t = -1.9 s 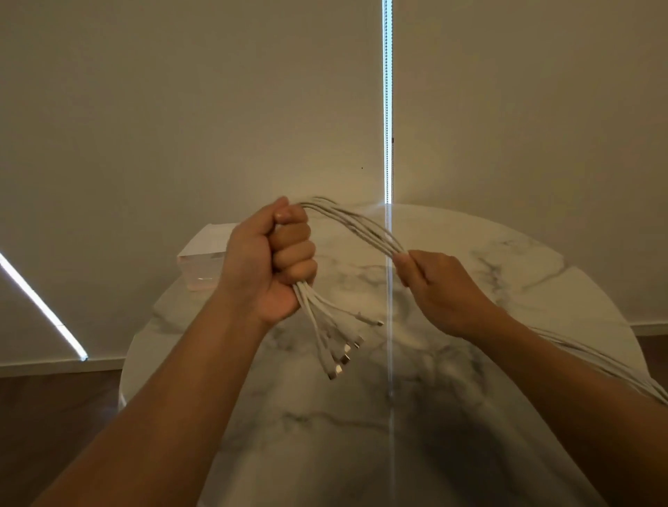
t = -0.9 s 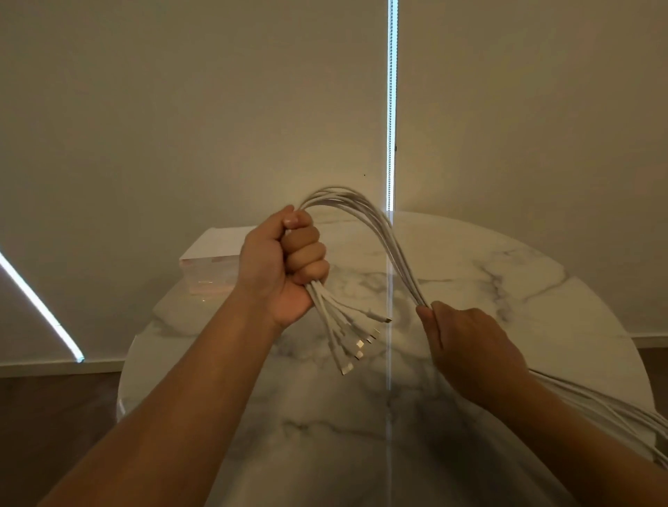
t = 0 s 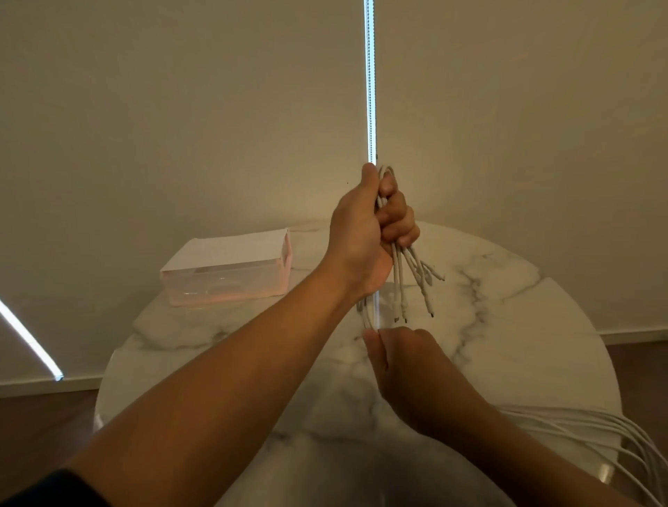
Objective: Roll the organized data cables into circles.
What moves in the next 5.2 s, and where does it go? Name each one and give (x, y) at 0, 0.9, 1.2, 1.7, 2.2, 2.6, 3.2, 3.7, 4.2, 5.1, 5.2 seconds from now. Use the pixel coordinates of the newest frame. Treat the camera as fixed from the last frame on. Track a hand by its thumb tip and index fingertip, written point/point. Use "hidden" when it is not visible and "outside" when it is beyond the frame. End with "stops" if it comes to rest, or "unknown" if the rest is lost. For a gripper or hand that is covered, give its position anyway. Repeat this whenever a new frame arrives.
bundle of white data cables: (384, 178) (390, 221) (383, 237) (400, 243) (404, 278) (403, 247) (386, 251) (389, 253) (389, 249) (333, 180) (321, 157)
left hand: (370, 166)/(389, 198) (415, 242)/(417, 275) (411, 251)/(413, 284) (416, 255)/(404, 289) (404, 262)/(401, 304) (386, 259)/(381, 287) (381, 248)/(378, 281) (377, 252)/(361, 289) (368, 235)/(360, 276) (274, 167)/(274, 205) (252, 144)/(256, 183)
right hand: (360, 324)/(371, 367) (409, 349)/(395, 349) (408, 327)/(420, 335) (433, 346)/(465, 364) (431, 263)/(463, 295) (418, 243)/(442, 250) (393, 259)/(399, 280) (383, 259)/(413, 278) (388, 257)/(404, 278) (447, 254)/(478, 277) (439, 233)/(474, 257)

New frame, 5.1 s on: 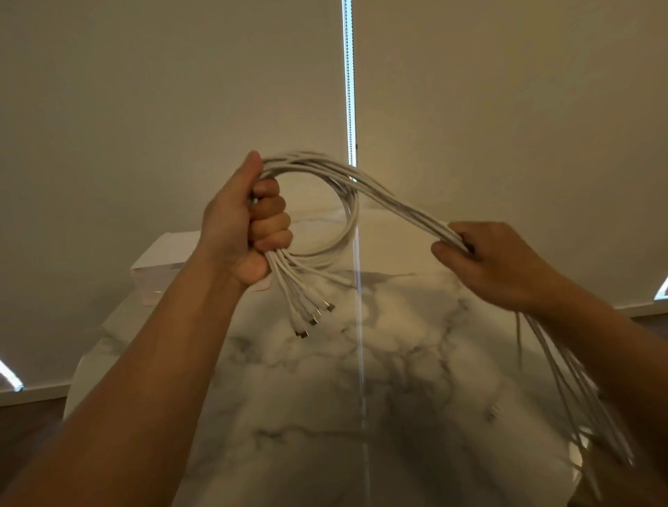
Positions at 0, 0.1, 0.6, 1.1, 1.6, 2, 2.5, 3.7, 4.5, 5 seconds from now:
bundle of white data cables: (318, 167) (305, 143) (317, 197) (286, 191) (287, 202) (287, 206) (286, 192) (292, 194) (298, 202) (314, 220)
left hand: (255, 153)/(256, 194) (230, 127)/(236, 170) (259, 199)/(265, 235) (218, 197)/(224, 231) (233, 193)/(228, 229) (247, 199)/(240, 233) (236, 179)/(232, 215) (234, 190)/(233, 227) (245, 196)/(244, 234) (265, 215)/(264, 254)
right hand: (434, 242)/(464, 264) (425, 221)/(459, 244) (416, 289)/(431, 295) (406, 244)/(430, 253) (310, 226)/(314, 229) (328, 205)/(343, 223) (327, 185)/(341, 192) (344, 270)/(354, 278) (326, 281)/(332, 295) (351, 273)/(328, 289)

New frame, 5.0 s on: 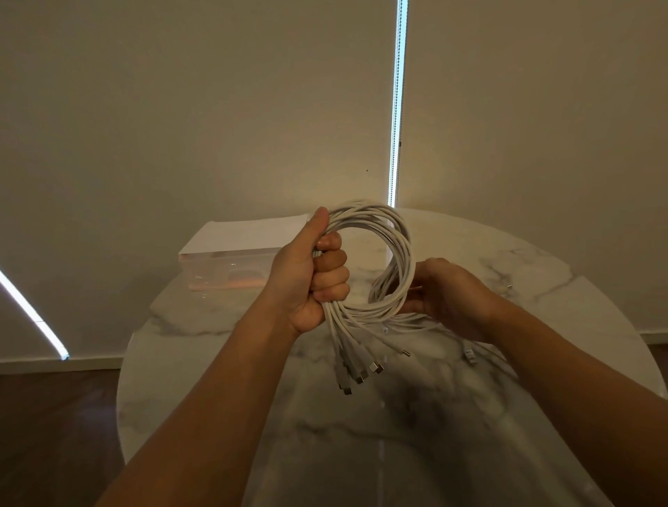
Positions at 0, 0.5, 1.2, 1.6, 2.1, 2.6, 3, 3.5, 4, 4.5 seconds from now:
bundle of white data cables: (371, 216) (375, 217) (383, 224) (381, 224) (373, 229) (377, 234) (389, 236) (390, 240) (381, 242) (375, 251)
left hand: (323, 209)/(321, 248) (329, 210)/(329, 250) (337, 219)/(336, 259) (332, 222)/(332, 262) (326, 228)/(328, 268) (327, 232)/(332, 274) (344, 233)/(351, 279) (357, 243)/(364, 285) (331, 236)/(341, 278) (328, 235)/(332, 275)
right hand: (403, 273)/(377, 288) (382, 270)/(382, 281) (390, 262)/(381, 273) (384, 284)/(400, 248) (389, 274)/(376, 280) (398, 260)/(379, 271) (396, 280)/(400, 265) (405, 292)/(415, 319) (403, 303)/(400, 315) (424, 275)/(418, 301)

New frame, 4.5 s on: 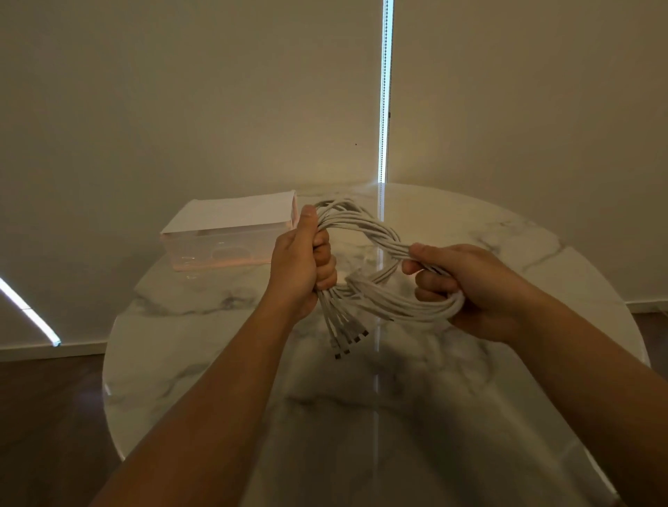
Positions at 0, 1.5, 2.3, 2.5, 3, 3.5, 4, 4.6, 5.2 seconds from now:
bundle of white data cables: (360, 222) (346, 202) (348, 206) (355, 203) (343, 197) (340, 200) (348, 209) (366, 195) (377, 194)
left hand: (312, 206)/(317, 247) (295, 192)/(306, 233) (295, 207)/(310, 242) (299, 203)/(316, 241) (286, 196)/(303, 234) (280, 197)/(303, 233) (313, 200)/(308, 233) (364, 244)/(356, 242) (369, 251)/(365, 246)
right hand: (410, 245)/(405, 271) (371, 232)/(401, 256) (373, 219)/(377, 248) (375, 215)/(390, 247) (339, 284)/(365, 258) (360, 313)/(379, 296) (353, 238)/(383, 208) (391, 207)/(401, 235) (409, 196)/(416, 225)

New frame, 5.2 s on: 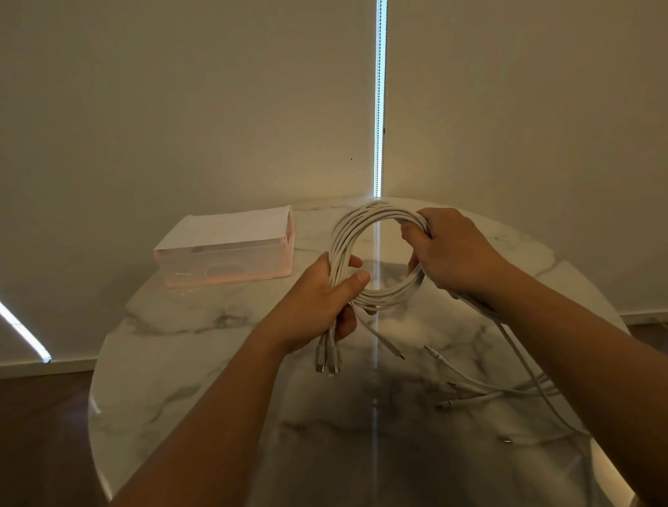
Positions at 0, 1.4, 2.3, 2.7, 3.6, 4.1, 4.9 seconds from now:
bundle of white data cables: (371, 212) (357, 219) (356, 219) (364, 221) (386, 214) (384, 206) (373, 218)
left hand: (363, 270)/(360, 264) (324, 247)/(332, 260) (333, 247)/(341, 267) (345, 265)/(345, 267) (364, 287)/(355, 251) (362, 277)/(341, 232) (370, 261)/(359, 265)
right hand: (402, 215)/(410, 243) (386, 279)/(390, 256) (374, 257)/(391, 247) (395, 247)/(399, 257) (418, 238)/(417, 251) (416, 236)/(416, 249) (402, 251)/(407, 267)

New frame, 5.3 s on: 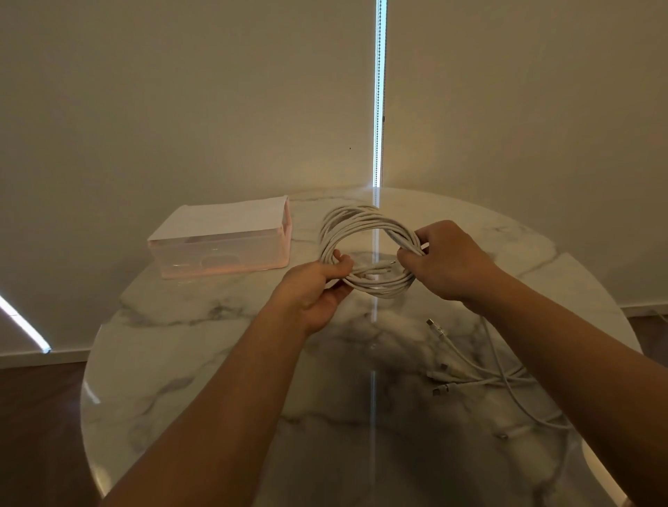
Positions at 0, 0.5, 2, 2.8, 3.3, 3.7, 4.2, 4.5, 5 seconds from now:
bundle of white data cables: (365, 220) (364, 227) (360, 228) (371, 228) (372, 226) (375, 225) (372, 224) (367, 226) (366, 237)
left hand: (355, 267)/(353, 257) (354, 273)/(349, 258) (344, 285)/(354, 263) (360, 273)/(380, 269) (361, 271)/(379, 260) (365, 273)/(388, 270) (359, 269)/(381, 262) (359, 258)/(375, 247) (359, 265)/(385, 264)
right hand: (400, 248)/(402, 260) (397, 276)/(413, 282) (392, 258)/(392, 261) (391, 246)/(400, 270) (392, 236)/(399, 268) (404, 236)/(402, 266) (398, 258)/(395, 266) (396, 236)/(388, 259) (398, 248)/(388, 265)

